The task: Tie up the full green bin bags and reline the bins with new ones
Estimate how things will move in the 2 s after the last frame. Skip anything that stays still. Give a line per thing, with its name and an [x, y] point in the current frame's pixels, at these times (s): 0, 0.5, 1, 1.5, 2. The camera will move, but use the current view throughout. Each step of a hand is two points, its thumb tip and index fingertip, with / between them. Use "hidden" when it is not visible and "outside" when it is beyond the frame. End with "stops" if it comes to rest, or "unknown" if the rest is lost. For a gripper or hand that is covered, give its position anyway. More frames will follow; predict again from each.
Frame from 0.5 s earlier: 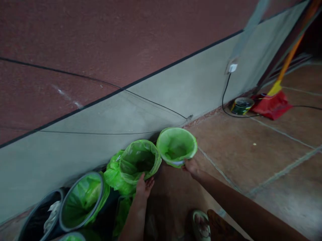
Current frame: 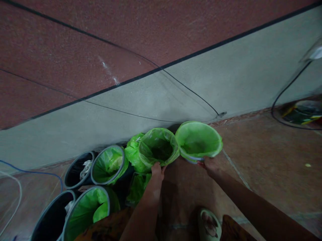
dark blue bin: [91, 217] [91, 217] [91, 217] [96, 231] [103, 222]
grey bin rim ring: [87, 214] [87, 214] [87, 214] [93, 222] [99, 214]
green bin bag with white drawstrings: [90, 213] [90, 213] [90, 213] [93, 224] [99, 217]
right hand: [204, 156]/[202, 154] [203, 162]/[204, 164] [170, 180]/[171, 180] unknown

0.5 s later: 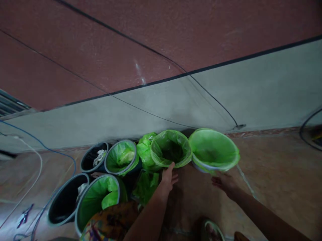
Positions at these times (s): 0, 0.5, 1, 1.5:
dark blue bin: [102, 206] [102, 206] [102, 216] [108, 209]
grey bin rim ring: [98, 204] [98, 204] [100, 207] [105, 201]
green bin bag with white drawstrings: [101, 201] [101, 201] [101, 208] [107, 203]
left hand: [173, 164]/[172, 168] [144, 184]/[144, 179] [75, 236]/[69, 237] [72, 219]/[73, 215]
right hand: [215, 170]/[216, 173] [181, 182]/[182, 182] unknown

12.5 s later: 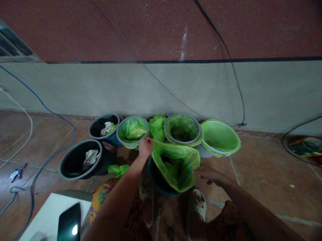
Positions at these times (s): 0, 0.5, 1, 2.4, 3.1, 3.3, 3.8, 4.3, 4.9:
green bin bag with white drawstrings: [176, 165] [175, 161] [169, 161] [175, 170] [173, 165] [175, 169] [169, 169] [173, 172] [174, 168]
left hand: [151, 141]/[153, 142] [152, 137]/[154, 138] [144, 129]/[143, 132] [178, 155]/[181, 161] [192, 167]/[191, 174] [187, 158]/[189, 167] [178, 153]/[178, 154] [178, 160]/[182, 160] [178, 154]/[178, 158]
right hand: [193, 170]/[194, 166] [203, 163]/[201, 165] [199, 149]/[201, 153] [188, 140]/[190, 142] [184, 138]/[184, 138] [191, 135]/[191, 138] [191, 160]/[192, 167] [180, 156]/[178, 156] [183, 150]/[181, 153]

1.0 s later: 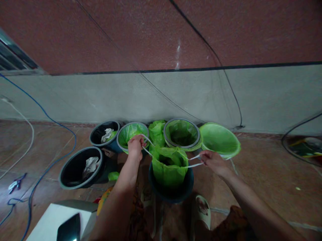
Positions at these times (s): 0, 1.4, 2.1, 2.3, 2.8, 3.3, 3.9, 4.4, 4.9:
green bin bag with white drawstrings: [170, 166] [176, 176] [174, 171] [176, 175] [170, 174] [174, 177] [175, 174] [173, 173] [172, 174]
left hand: [144, 135]/[143, 138] [179, 160]/[182, 166] [193, 172]/[192, 179] [187, 163]/[190, 172] [178, 158]/[179, 159] [179, 165]/[183, 165] [179, 159]/[179, 163] [169, 160]/[168, 163] [177, 153]/[175, 160]
right hand: [199, 153]/[201, 158] [188, 145]/[190, 147] [183, 143]/[184, 143] [191, 140]/[190, 142] [191, 164]/[192, 172] [180, 161]/[178, 160] [184, 155]/[181, 158] [193, 151]/[194, 159] [186, 150]/[185, 156]

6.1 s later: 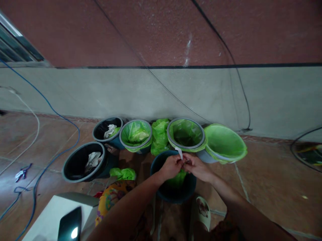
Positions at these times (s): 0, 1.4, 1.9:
left hand: [186, 162]/[189, 165] [177, 161]/[179, 156] [178, 162]/[180, 163]
right hand: [184, 168]/[177, 160] [180, 167]/[179, 166] unknown

